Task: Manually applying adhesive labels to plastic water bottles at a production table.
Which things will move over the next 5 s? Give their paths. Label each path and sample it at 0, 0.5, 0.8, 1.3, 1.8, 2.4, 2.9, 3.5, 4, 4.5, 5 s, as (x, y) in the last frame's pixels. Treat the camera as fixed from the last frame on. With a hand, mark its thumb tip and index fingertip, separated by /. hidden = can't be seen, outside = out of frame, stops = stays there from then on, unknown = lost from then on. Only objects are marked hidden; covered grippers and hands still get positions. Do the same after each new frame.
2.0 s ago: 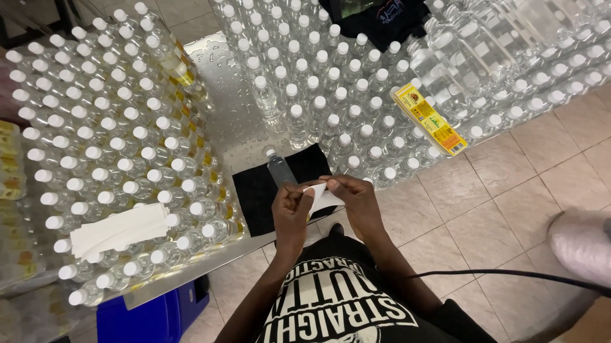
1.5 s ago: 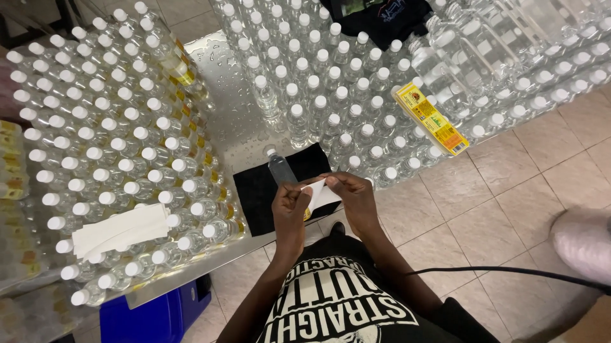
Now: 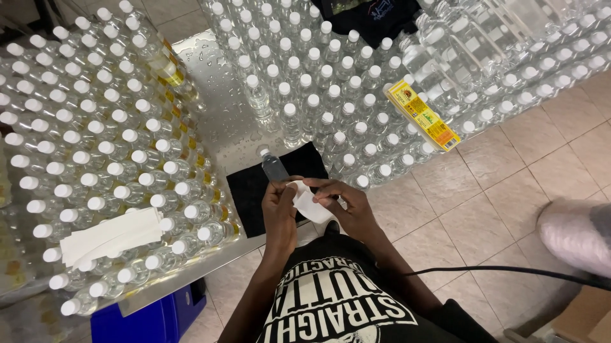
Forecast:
yellow adhesive label: (308, 202) (304, 192) (294, 195) (306, 186) (319, 200) (331, 175) (319, 193) (308, 209) (309, 186) (327, 169) (301, 172)
white label backing strip: (308, 202) (303, 193) (293, 195) (305, 186) (319, 200) (328, 175) (316, 193) (300, 201) (229, 204) (108, 234) (106, 241)
left hand: (296, 183)/(290, 189) (290, 181)/(287, 186) (268, 174)/(266, 180) (300, 179)/(298, 175) (317, 193)/(310, 176) (337, 211)/(317, 168) (314, 191)/(322, 167) (288, 187)/(305, 180) (172, 209)/(181, 197) (35, 242)/(29, 237) (283, 207)/(270, 186)
right hand: (318, 197)/(314, 196) (316, 205)/(310, 201) (321, 217)/(315, 211) (341, 183)/(339, 171) (324, 189)/(320, 188) (346, 171)/(340, 167) (320, 187)/(316, 182) (307, 195)/(301, 188) (348, 179)/(341, 173) (341, 170)/(335, 165) (320, 161)/(313, 154)

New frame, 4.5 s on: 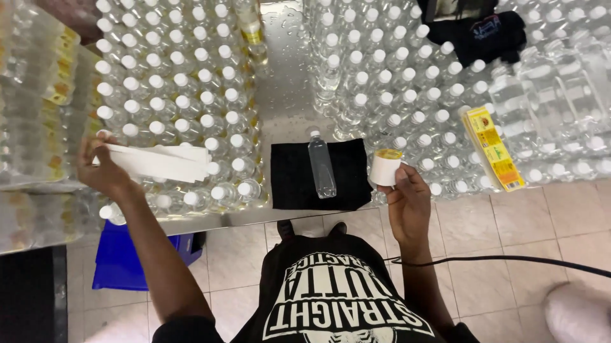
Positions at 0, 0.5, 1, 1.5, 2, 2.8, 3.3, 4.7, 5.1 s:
yellow adhesive label: (386, 168) (359, 162) (335, 179) (352, 167) (336, 172) (325, 179) (324, 181) (320, 178) (331, 173)
left hand: (97, 145)/(94, 138) (333, 189)/(327, 166) (332, 171)/(332, 164) (344, 194)/(341, 185) (321, 177)/(318, 178) (314, 181)/(309, 182) (313, 182)/(307, 183) (311, 179)/(307, 181) (271, 163)/(276, 152)
right hand: (401, 173)/(395, 166) (383, 158)/(378, 149) (358, 169)/(358, 157) (365, 173)/(364, 173) (355, 178)/(352, 177) (338, 182)/(339, 178) (337, 183)/(337, 180) (325, 179)/(333, 177) (331, 190)/(338, 166)

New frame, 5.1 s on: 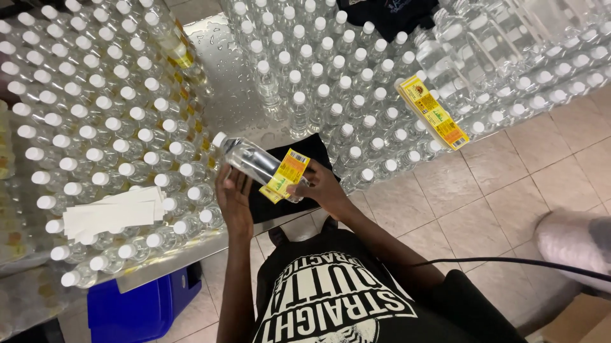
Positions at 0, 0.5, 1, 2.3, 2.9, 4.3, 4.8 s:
clear water bottle with white cap: (260, 167) (254, 175) (264, 178) (334, 169) (287, 191) (184, 60) (180, 64)
yellow adhesive label: (286, 175) (282, 174) (294, 190) (304, 177) (293, 215) (190, 74) (190, 76)
left hand: (225, 181)/(228, 169) (242, 160)/(221, 159) (272, 162)/(247, 153) (320, 185)/(299, 159) (318, 216)/(293, 178) (275, 240)/(279, 228) (276, 237)/(282, 223)
right hand: (289, 193)/(293, 167) (281, 201)/(284, 173) (281, 194)/(283, 156) (306, 182)/(327, 148) (285, 216)/(285, 170) (176, 64)/(186, 35) (218, 62)/(221, 56)

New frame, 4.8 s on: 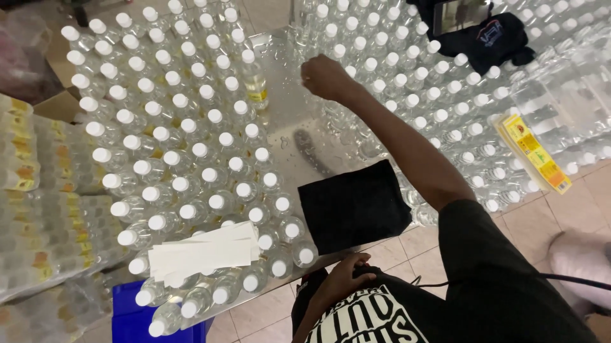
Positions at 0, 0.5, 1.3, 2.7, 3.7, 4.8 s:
clear water bottle with white cap: (336, 112) (337, 138) (350, 197) (402, 201) stops
yellow adhesive label: (536, 152) (536, 152) (536, 152) (536, 152) (533, 162) (474, 236)
left hand: (375, 275)/(370, 257) (373, 249)/(369, 234) (348, 231)/(337, 211) (448, 246)/(445, 204) (463, 244)/(452, 217) (474, 241)/(465, 229)
right hand: (303, 84)/(306, 78) (337, 114)/(340, 100) (335, 173)/(341, 169) (475, 249)/(466, 197) (564, 199)/(557, 185) (498, 236)/(490, 207)

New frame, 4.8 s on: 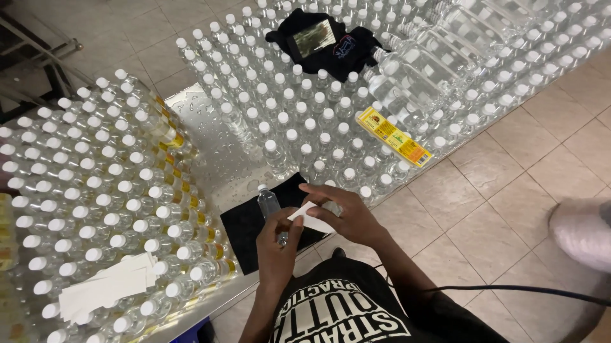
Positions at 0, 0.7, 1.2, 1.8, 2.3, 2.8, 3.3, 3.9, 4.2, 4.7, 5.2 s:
yellow adhesive label: (313, 217) (320, 205) (303, 214) (308, 213) (317, 213) (310, 207) (310, 215) (309, 219) (309, 220) (315, 216) (315, 220)
white label backing strip: (313, 217) (320, 205) (303, 213) (308, 213) (317, 213) (310, 207) (310, 215) (309, 219) (309, 220) (315, 215) (315, 220)
left hand: (300, 221)/(299, 213) (289, 215)/(289, 209) (290, 214)/(287, 209) (295, 212)/(292, 207) (309, 219)/(299, 200) (294, 217)/(282, 210) (297, 217)/(291, 214) (295, 214)/(292, 209) (294, 215)/(294, 209) (297, 218)/(295, 208) (299, 216)/(300, 210)
right hand: (311, 211)/(302, 187) (293, 217)/(295, 194) (295, 222)/(290, 200) (299, 220)/(296, 197) (330, 194)/(331, 184) (300, 228)/(298, 207) (299, 226)/(300, 203) (302, 226)/(299, 209) (302, 224)/(298, 205) (305, 224)/(309, 195) (303, 225)/(303, 201)

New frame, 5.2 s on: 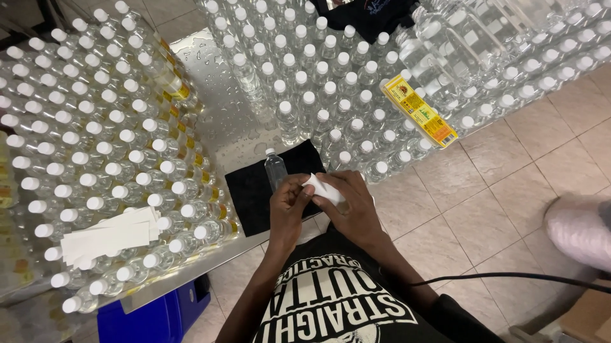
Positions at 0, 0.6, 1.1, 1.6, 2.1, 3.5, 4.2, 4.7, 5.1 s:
yellow adhesive label: (327, 191) (323, 193) (306, 196) (309, 199) (308, 199) (325, 213) (313, 196) (318, 184) (316, 188)
white label backing strip: (327, 191) (323, 193) (306, 196) (309, 199) (308, 199) (312, 208) (283, 189) (133, 223) (93, 241)
left hand: (310, 186)/(311, 179) (315, 184)/(319, 174) (286, 184)/(283, 171) (308, 194)/(289, 164) (310, 197)/(293, 170) (300, 200)/(323, 186) (262, 177)/(279, 166) (62, 240)/(72, 220) (23, 258)/(32, 265)
right hand: (314, 196)/(317, 171) (326, 176)/(325, 174) (339, 179)/(341, 183) (328, 189)/(324, 187) (331, 193)/(325, 189) (311, 206)/(307, 200) (325, 190)/(320, 180) (356, 180)/(353, 172) (337, 182)/(330, 173)

